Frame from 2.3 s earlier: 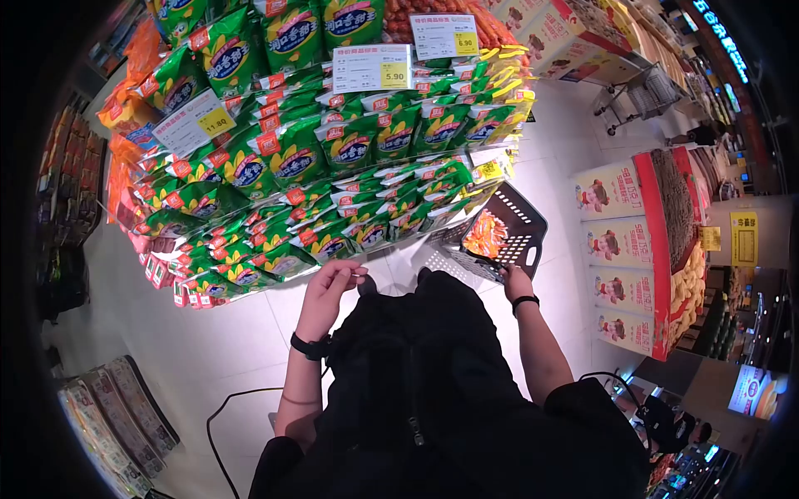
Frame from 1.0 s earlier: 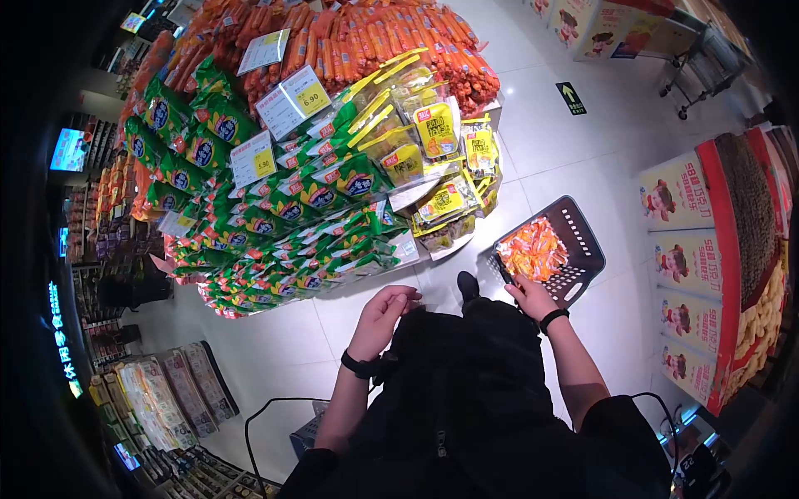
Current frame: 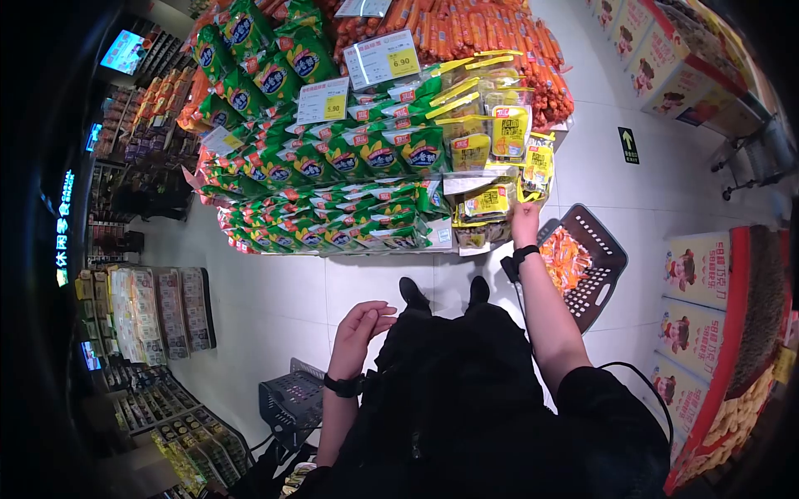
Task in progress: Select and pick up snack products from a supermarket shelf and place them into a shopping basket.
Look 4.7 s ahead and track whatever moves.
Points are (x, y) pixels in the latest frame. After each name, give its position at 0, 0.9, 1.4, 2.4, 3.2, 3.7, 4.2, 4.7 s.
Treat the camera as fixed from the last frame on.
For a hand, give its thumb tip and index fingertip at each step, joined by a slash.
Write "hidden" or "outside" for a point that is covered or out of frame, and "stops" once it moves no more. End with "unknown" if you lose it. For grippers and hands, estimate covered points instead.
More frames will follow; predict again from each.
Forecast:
yellow-edged clear snack pouch: (537, 167) (513, 300) (511, 317) (467, 333) (462, 343) (464, 335) (464, 358) (464, 314)
left hand: (372, 311)/(385, 304) (468, 297)/(474, 278) (454, 317)/(463, 290) (444, 321)/(448, 297) (450, 338)/(448, 310) (456, 342)/(460, 316) (458, 355)/(457, 330) (452, 336)/(452, 306)
right hand: (514, 201)/(516, 206) (528, 287)/(523, 281) (518, 319)/(524, 289) (468, 344)/(464, 299) (472, 346)/(476, 313) (469, 360)/(474, 321) (463, 374)/(471, 331) (461, 346)/(473, 311)

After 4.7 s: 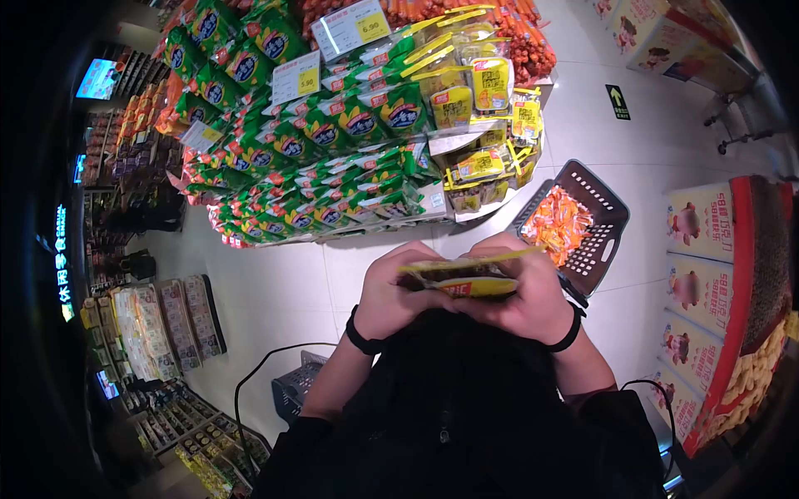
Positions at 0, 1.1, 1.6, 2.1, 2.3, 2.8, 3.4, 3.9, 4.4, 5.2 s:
dark plastic shopping basket: (576, 226) (576, 226) (576, 226) (576, 226) (576, 226) (573, 219) (590, 201) (587, 162) (587, 140) (587, 140)
yellow-edged clear snack pouch: (464, 274) (527, 113) stops
yellow-edged clear snack pouch: (491, 86) (491, 86) (491, 86) (491, 86) (491, 86) (491, 86) (491, 86) (491, 86) (492, 80) (534, 82)
left hand: (451, 295)/(447, 261) (389, 262)/(399, 243) (342, 238)/(361, 222) (299, 229)/(317, 218) (299, 228)/(317, 217) (357, 216)/(373, 204) (521, 185)/(526, 173) (509, 155)/(515, 147) (444, 145)/(455, 135) (533, 108)/(527, 70)
right hand: (462, 302)/(470, 261) (485, 240)/(480, 244) (456, 243)/(461, 239) (432, 276)/(441, 272) (450, 276)/(461, 272) (541, 274)/(548, 253) (578, 260)/(568, 251) (579, 216)/(579, 208) (494, 94)/(501, 89) (550, 100)/(554, 75)

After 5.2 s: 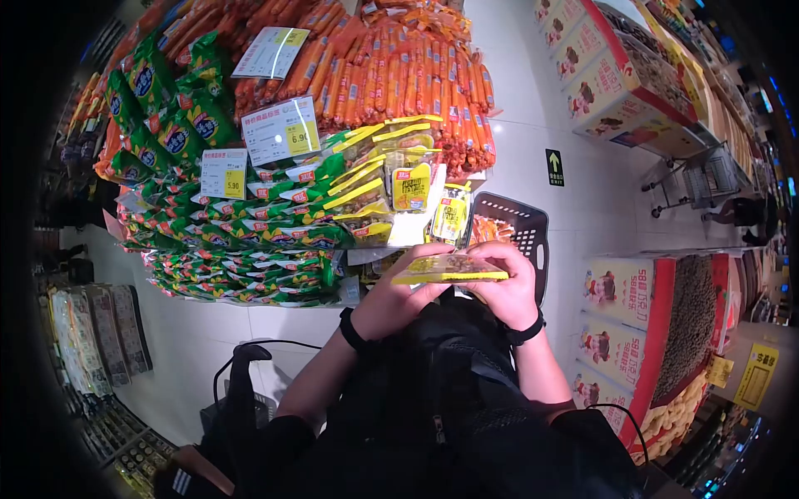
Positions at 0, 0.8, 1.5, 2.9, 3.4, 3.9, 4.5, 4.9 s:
dark plastic shopping basket: (512, 237) (512, 237) (512, 237) (512, 237) (512, 237) (508, 252) (527, 238) (533, 200)
yellow-edged clear snack pouch: (449, 269) (446, 273) (404, 274) (416, 198) (414, 204) stops
left hand: (443, 290)/(447, 248) (436, 284)/(438, 234) (410, 291)/(397, 231) (372, 319)/(386, 290) (377, 328)/(389, 304) (425, 324)/(436, 304) (579, 317)/(578, 303) (589, 283)/(586, 269)
right hand: (462, 281)/(474, 255) (469, 271)/(457, 238) (420, 291)/(417, 238) (411, 216)/(420, 200) (444, 242)/(459, 218) (512, 330)/(516, 319) (533, 302)/(532, 299) (544, 250)/(541, 247)

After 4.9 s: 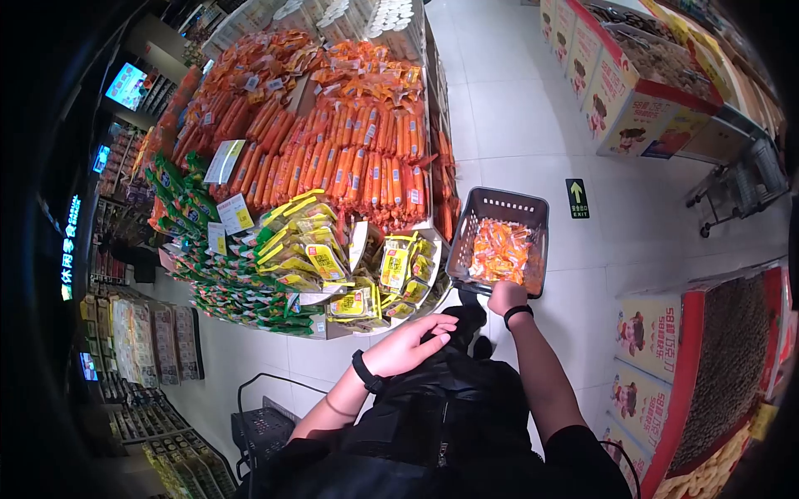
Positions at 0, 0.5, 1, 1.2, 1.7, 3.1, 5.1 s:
dark plastic shopping basket: (501, 242) (492, 166) (489, 122) (485, 99) (485, 60) (509, 144) hidden
left hand: (447, 340)/(456, 323) (432, 214)/(441, 203) (405, 159)/(408, 154) (415, 138)/(415, 133) (468, 81)/(465, 81) (556, 197)/(544, 198) unknown
right hand: (495, 297)/(496, 294) (516, 219)/(516, 219) (521, 155)/(520, 154) (516, 129)/(514, 130) (514, 83)/(514, 87) (528, 173)/(515, 169) unknown

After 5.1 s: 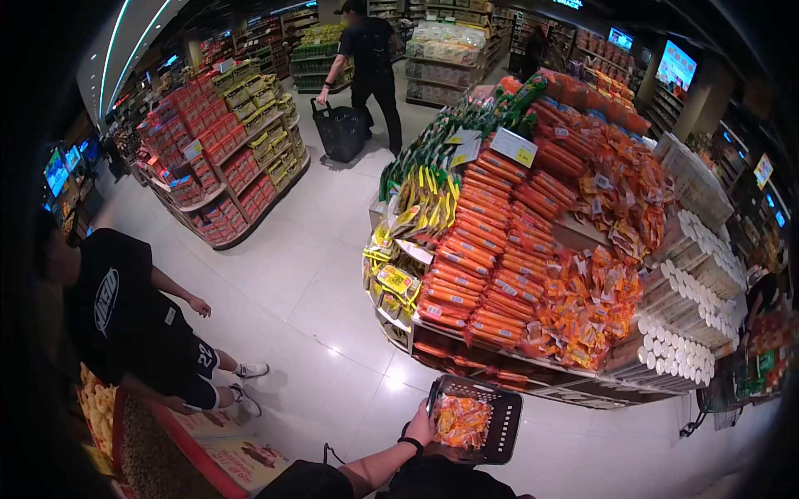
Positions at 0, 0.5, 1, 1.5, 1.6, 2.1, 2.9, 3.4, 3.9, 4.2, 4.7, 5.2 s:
dark plastic shopping basket: hidden (481, 416) (492, 403) (455, 383) (447, 383) (464, 398) (492, 414) (491, 412) (475, 402) (452, 388) (453, 388) (490, 407)
handful of small orange snack packets: hidden hidden hidden (457, 415) (462, 418) (465, 416) (590, 247) (570, 231) hidden hidden hidden (568, 234)
handful of small orange snack packets: hidden hidden hidden hidden hidden hidden hidden hidden hidden hidden (457, 426) (583, 326)

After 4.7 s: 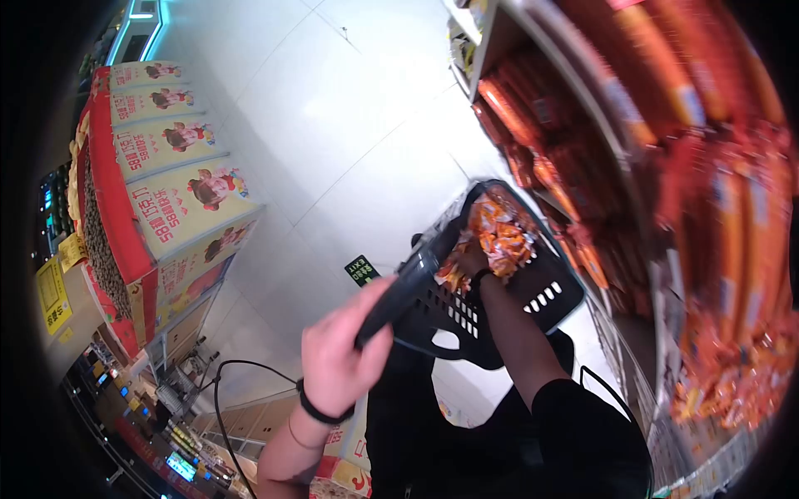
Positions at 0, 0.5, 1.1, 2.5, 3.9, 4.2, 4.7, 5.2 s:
dark plastic shopping basket: (489, 274) (525, 373) (513, 368) (481, 283) (528, 382) (531, 386) (528, 373) (516, 389)
left hand: (383, 325)/(388, 282) (373, 327)/(378, 287) (374, 313)/(379, 275) (390, 328)/(392, 303) (382, 340)/(389, 315) (387, 344)/(394, 321) (377, 333)/(380, 306) (379, 348)/(378, 318)

